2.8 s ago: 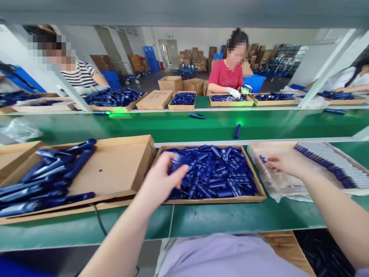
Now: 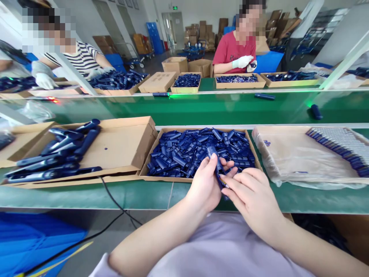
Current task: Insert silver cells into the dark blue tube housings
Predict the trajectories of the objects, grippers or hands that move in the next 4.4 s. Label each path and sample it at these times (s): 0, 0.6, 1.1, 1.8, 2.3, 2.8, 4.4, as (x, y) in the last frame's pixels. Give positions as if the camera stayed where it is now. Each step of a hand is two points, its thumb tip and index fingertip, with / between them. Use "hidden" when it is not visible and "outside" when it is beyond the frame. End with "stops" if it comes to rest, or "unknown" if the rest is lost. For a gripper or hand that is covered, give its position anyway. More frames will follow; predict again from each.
dark blue tube housing: (218, 169) (214, 171) (228, 170) (224, 168) (222, 172) (228, 173) (222, 171)
silver and blue cell: (223, 183) (214, 180) hidden hidden hidden hidden hidden
silver and blue cell: hidden (268, 141) (277, 158) (226, 173) (222, 177) hidden hidden
silver and blue cell: hidden hidden hidden (267, 138) (265, 138) (233, 177) hidden
left hand: (216, 154)/(219, 160) (212, 153)/(216, 157) (226, 156)/(231, 157) (219, 154)/(227, 158) (220, 157)/(230, 164) (226, 158)/(230, 161) (220, 162)/(226, 165)
right hand: (228, 188)/(222, 177) (269, 140)/(265, 140) (276, 159)/(270, 150) (253, 154)/(241, 148) (268, 144)/(267, 143) (237, 179)/(232, 177) (230, 173)/(219, 175)

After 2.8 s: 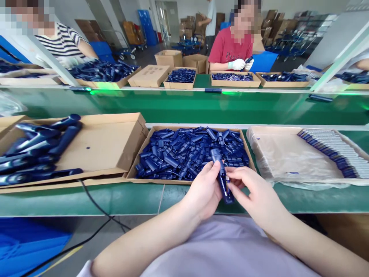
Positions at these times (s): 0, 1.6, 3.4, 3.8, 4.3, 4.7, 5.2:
dark blue tube housing: hidden hidden hidden (239, 158) (235, 173) (229, 170) (229, 166)
silver and blue cell: hidden hidden hidden hidden hidden (264, 136) (236, 173)
left hand: (221, 161)/(225, 163) (214, 165)/(220, 167) (86, 163)/(84, 165) (235, 195)/(235, 192) (249, 176)/(246, 175) (230, 161)/(236, 166) (228, 160)/(236, 162)
right hand: (231, 183)/(227, 181) (225, 177)/(213, 179) (263, 138)/(261, 136) (245, 149)/(238, 150) (260, 134)/(255, 132) (261, 142)/(258, 138) (242, 176)/(239, 175)

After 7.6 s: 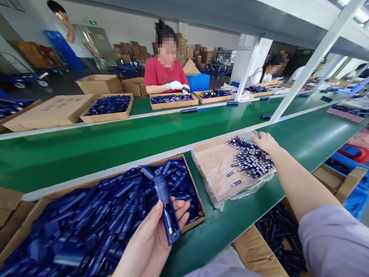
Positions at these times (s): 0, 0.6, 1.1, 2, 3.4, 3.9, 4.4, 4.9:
dark blue tube housing: (167, 209) (174, 196) (172, 198) (168, 202) (166, 214) (158, 233) (150, 254) (162, 263)
silver and blue cell: (168, 222) (176, 208) (173, 209) (169, 215) (167, 230) (157, 249) (147, 275) outside
silver and blue cell: hidden hidden hidden hidden hidden hidden (239, 166) outside
plastic-lined cardboard tray of cells: (234, 164) (235, 164) (236, 165) (239, 163) (244, 168) stops
left hand: (167, 207)/(173, 201) (176, 192)/(182, 191) (173, 193)/(179, 192) (170, 198)/(175, 195) (168, 209)/(176, 205) (158, 225)/(171, 218) (139, 243)/(167, 238) (154, 245)/(174, 261)
right hand: (252, 135)/(259, 134) (248, 135)/(248, 136) (250, 137)/(247, 137) (227, 139)/(227, 142) (236, 164)/(238, 159) (237, 164)/(238, 164) (237, 169)/(238, 167) (172, 276)/outside

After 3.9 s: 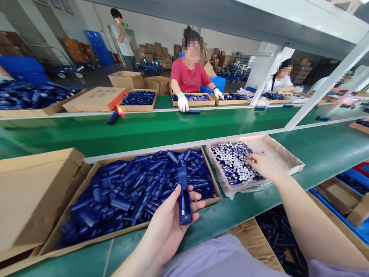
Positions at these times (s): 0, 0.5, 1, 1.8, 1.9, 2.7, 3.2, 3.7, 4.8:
dark blue tube housing: (184, 195) (179, 207) (188, 213) (189, 214) (192, 215) (189, 214) (192, 224) (159, 206) (171, 210)
silver and blue cell: (183, 205) (177, 220) (186, 224) hidden hidden hidden hidden hidden hidden
silver and blue cell: hidden (250, 159) (194, 223) (189, 230) (190, 230) hidden hidden hidden hidden
silver and blue cell: hidden hidden hidden hidden hidden (251, 162) (194, 230) (162, 218) (175, 220)
left hand: (185, 188)/(192, 189) (173, 196)/(191, 200) (184, 199)/(196, 215) (187, 200)/(196, 220) (189, 201)/(194, 221) (186, 200)/(200, 208) (191, 204)/(198, 222) (152, 201)/(170, 199) (167, 208)/(180, 203)
right hand: (247, 160)/(248, 160) (249, 161)/(248, 161) (200, 216)/(193, 222) (193, 228)/(190, 227) (192, 232)/(191, 237) (251, 162)/(252, 164) (196, 226)/(204, 231) (185, 216)/(175, 212) (191, 204)/(181, 191)

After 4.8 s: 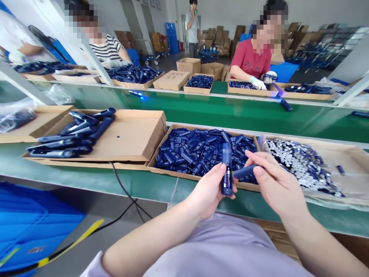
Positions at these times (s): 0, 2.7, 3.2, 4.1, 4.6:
dark blue tube housing: hidden hidden (235, 173) (230, 166) (237, 173)
silver and blue cell: hidden hidden (313, 152) (235, 174) (234, 182)
right hand: (253, 168)/(245, 155) (321, 162)/(320, 164) (306, 153)/(306, 154) (245, 204)/(231, 179) (337, 162)/(342, 166)

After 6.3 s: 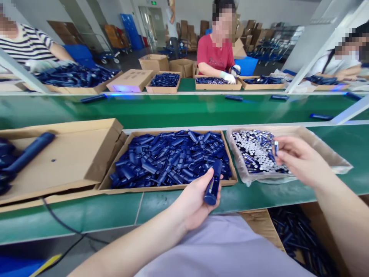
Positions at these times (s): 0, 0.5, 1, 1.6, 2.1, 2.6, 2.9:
dark blue tube housing: (213, 182) (196, 170) (205, 168) (203, 188) (224, 207) (212, 200) (201, 192)
silver and blue cell: (210, 188) (193, 176) (200, 174) (198, 194) (218, 216) (205, 210) (193, 203)
silver and blue cell: hidden hidden hidden (280, 155) (260, 221) (209, 210) (198, 201)
left hand: (215, 171)/(223, 178) (196, 162)/(205, 164) (207, 162)/(214, 164) (206, 183)/(215, 182) (228, 202)/(229, 202) (215, 188)/(215, 200) (201, 183)/(205, 193)

